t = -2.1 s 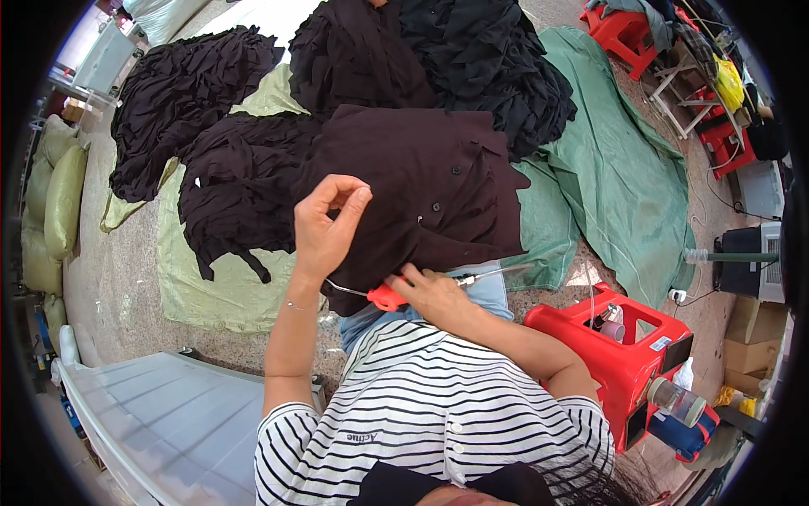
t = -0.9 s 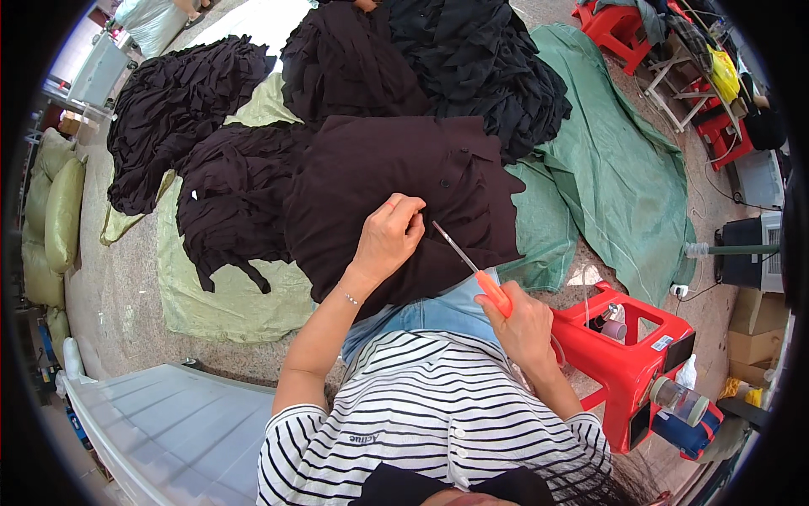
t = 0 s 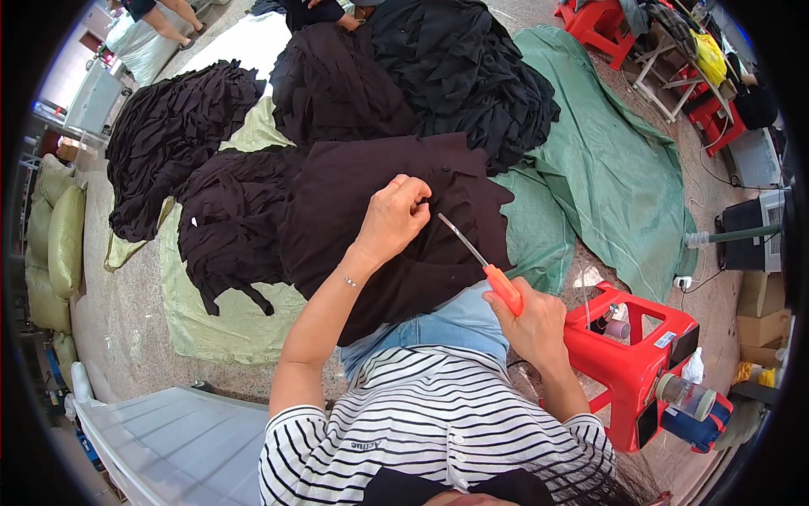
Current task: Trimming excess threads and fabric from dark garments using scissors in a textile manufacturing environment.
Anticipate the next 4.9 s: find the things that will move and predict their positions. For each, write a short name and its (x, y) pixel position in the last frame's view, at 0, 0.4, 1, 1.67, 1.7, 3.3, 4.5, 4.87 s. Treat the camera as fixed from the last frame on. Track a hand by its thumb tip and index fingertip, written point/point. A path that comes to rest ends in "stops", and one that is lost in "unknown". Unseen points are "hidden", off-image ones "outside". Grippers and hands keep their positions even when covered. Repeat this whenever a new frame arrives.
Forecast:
orange-handled tool with long metal nozzle: (502, 287) (508, 322) (509, 348) (525, 332) (535, 326) (566, 210) (541, 223) (538, 203)
dark maroon buttoned garment: (392, 228) (393, 227) (397, 226) (400, 226) (400, 225) (116, 328) (251, 338) (251, 338)
dark maroon buttoned garment: hidden hidden hidden hidden hidden (401, 225) (401, 225) (391, 245)
left hand: (421, 203)/(423, 195) (437, 242)/(441, 231) (438, 274)/(431, 262) (445, 270)/(438, 256) (450, 274)/(443, 254) (75, 339)/(69, 333) (355, 220)/(349, 215) (404, 349)/(396, 323)
right hand: (486, 296)/(507, 293) (492, 331)/(509, 317) (496, 356)/(517, 354) (508, 337)/(525, 335) (516, 330)/(531, 328) (550, 213)/(562, 199) (528, 220)/(537, 208) (519, 202)/(531, 187)

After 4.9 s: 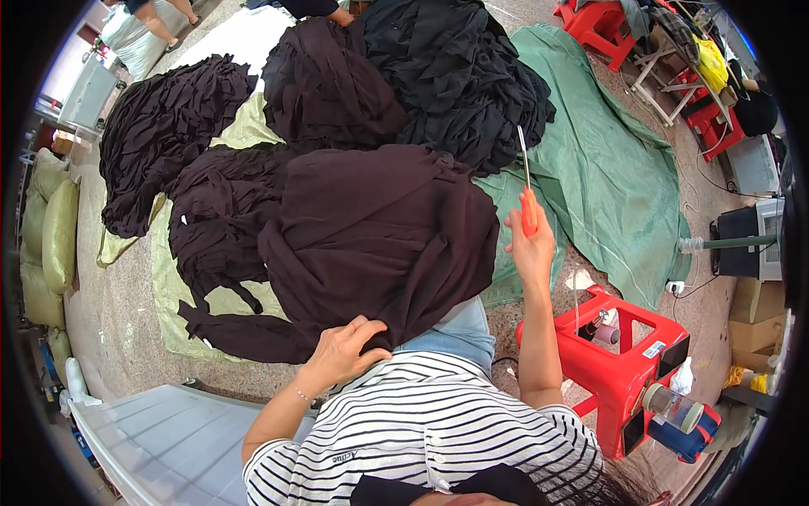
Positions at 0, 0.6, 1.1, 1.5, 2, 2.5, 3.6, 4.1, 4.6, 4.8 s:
orange-handled tool with long metal nozzle: (528, 211) (709, 242) (731, 129) (539, 235) (490, 288) (470, 299) (481, 277) (474, 342) (479, 341) (502, 340)
dark maroon buttoned garment: (379, 247) (430, 269) (306, 117) (381, 229) (384, 228) (387, 228) (384, 238) (382, 233) (383, 232) (380, 226)
left hand: (388, 356)/(381, 330) (386, 315)/(365, 271) unknown
right hand: (509, 210)/(523, 194) (671, 223)/(695, 200) (673, 103)/(691, 76) (517, 247)/(525, 224) (469, 301)/(485, 286) (455, 309)/(480, 308) (463, 288)/(488, 285) (460, 350)/(480, 343) (463, 347)/(483, 342) (488, 347)/(505, 340)

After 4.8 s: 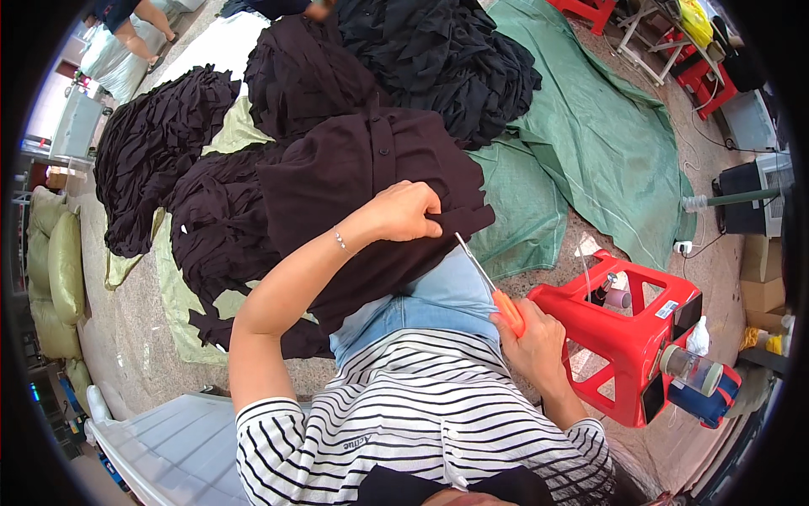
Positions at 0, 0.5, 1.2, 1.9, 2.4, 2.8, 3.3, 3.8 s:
orange-handled tool with long metal nozzle: (507, 310) (501, 307) (517, 270) (508, 270) (495, 267) (532, 249) (563, 256) (551, 231)
dark maroon buttoned garment: (377, 209) (382, 207) (373, 184) (371, 176) (362, 181) (394, 190) (397, 209) (161, 340)
left hand: (438, 229)/(431, 216) (435, 213)/(432, 222) (390, 139)/(400, 115) (383, 132)/(376, 121) (382, 131)/(374, 119) (421, 143)/(430, 133) (470, 229)/(477, 212) (193, 226)/(207, 226)
right hand: (492, 318)/(510, 310) (484, 314)/(506, 314) (501, 275)/(516, 268) (494, 274)/(507, 265) (475, 274)/(493, 264) (509, 248)/(526, 243) (545, 251)/(557, 251) (532, 230)/(545, 213)

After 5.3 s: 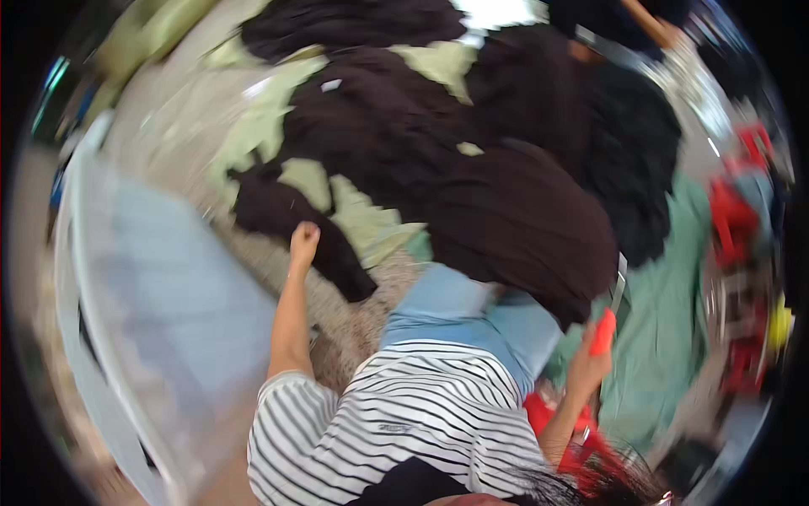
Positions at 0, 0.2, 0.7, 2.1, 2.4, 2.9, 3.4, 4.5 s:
orange-handled tool with long metal nozzle: (603, 333) (603, 345) (587, 354) (565, 354) (560, 351) (588, 364) (583, 359) (585, 344)
dark maroon buttoned garment: (293, 225) (363, 206) stops
left hand: (317, 229)/(315, 228) (379, 211)/(377, 206) (532, 212)/(540, 210) (564, 251)/(567, 251) (569, 252)/(572, 252) (593, 267)/(590, 256) (593, 264)/(587, 264) (568, 244)/(572, 241)
right hand: (589, 328)/(593, 327) (594, 337)/(596, 344) (581, 346)/(594, 344) (555, 354)/(571, 356) (551, 348)/(562, 359) (577, 357)/(585, 367) (575, 354)/(579, 371) (577, 342)/(585, 355)

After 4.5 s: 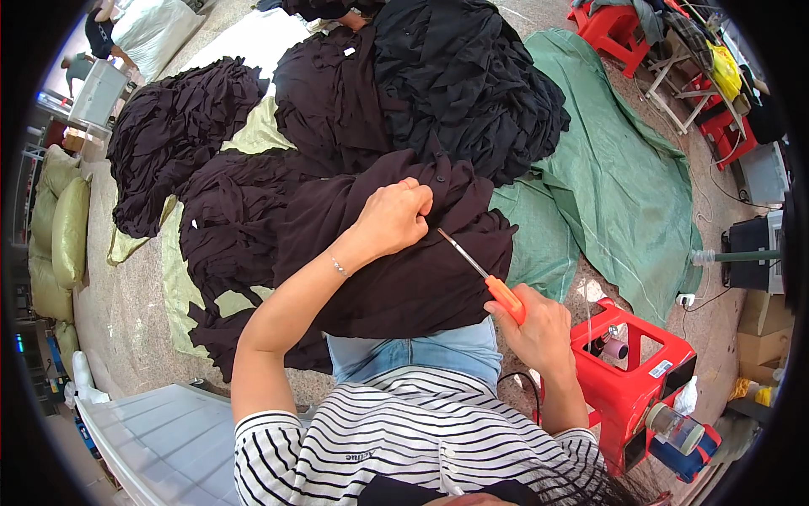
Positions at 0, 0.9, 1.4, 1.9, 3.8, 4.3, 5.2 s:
orange-handled tool with long metal nozzle: (503, 297) (520, 253) (515, 253) (511, 250) (577, 217) (569, 237) (553, 268)
dark maroon buttoned garment: (386, 228) (396, 233) (394, 230) (389, 232) (107, 308) (246, 346) (228, 362)
dark maroon buttoned garment: hidden hidden hidden hidden (391, 249) (391, 249) (388, 266)
left hand: (417, 217)/(420, 210) (437, 192)/(440, 179) (437, 186)/(435, 179) (436, 184)/(437, 176) unknown
right hand: (488, 304)/(513, 304) (508, 261)/(536, 268) (503, 262)/(530, 268) (497, 259)/(522, 264) (557, 216)/(567, 206) (609, 211)/(609, 207) (537, 264)/(543, 263)

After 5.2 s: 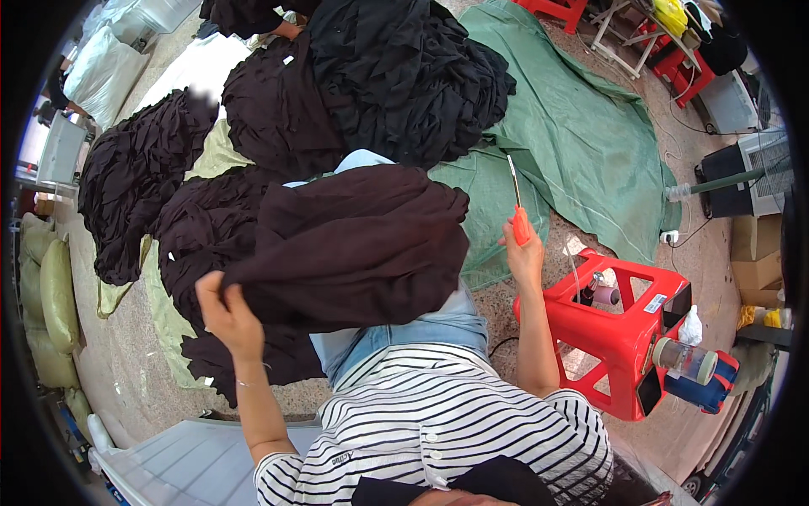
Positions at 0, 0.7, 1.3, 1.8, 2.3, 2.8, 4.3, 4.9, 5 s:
orange-handled tool with long metal nozzle: (521, 225) (510, 150) (525, 110) (508, 223) (508, 235) (498, 257) (439, 304) (466, 285) (468, 281)
dark maroon buttoned garment: (354, 253) (347, 250) (310, 250) (357, 246) (357, 242) (366, 243) (355, 241) stops
left hand: (229, 279)/(224, 276) (230, 298)/(217, 276) (228, 357)/(224, 338) (338, 258)/(333, 255) (377, 184)/(372, 180) (370, 142)/(368, 123) (357, 257)/(354, 250) (361, 220)/(367, 198) (375, 224)/(385, 202)
right hand: (503, 224)/(510, 222) (473, 171)/(480, 138) (498, 125)/(504, 83) (492, 229)/(500, 204) (495, 238)/(497, 209) (479, 267)/(484, 251) (428, 318)/(450, 307) (449, 297)/(474, 288) (450, 294)/(475, 284)

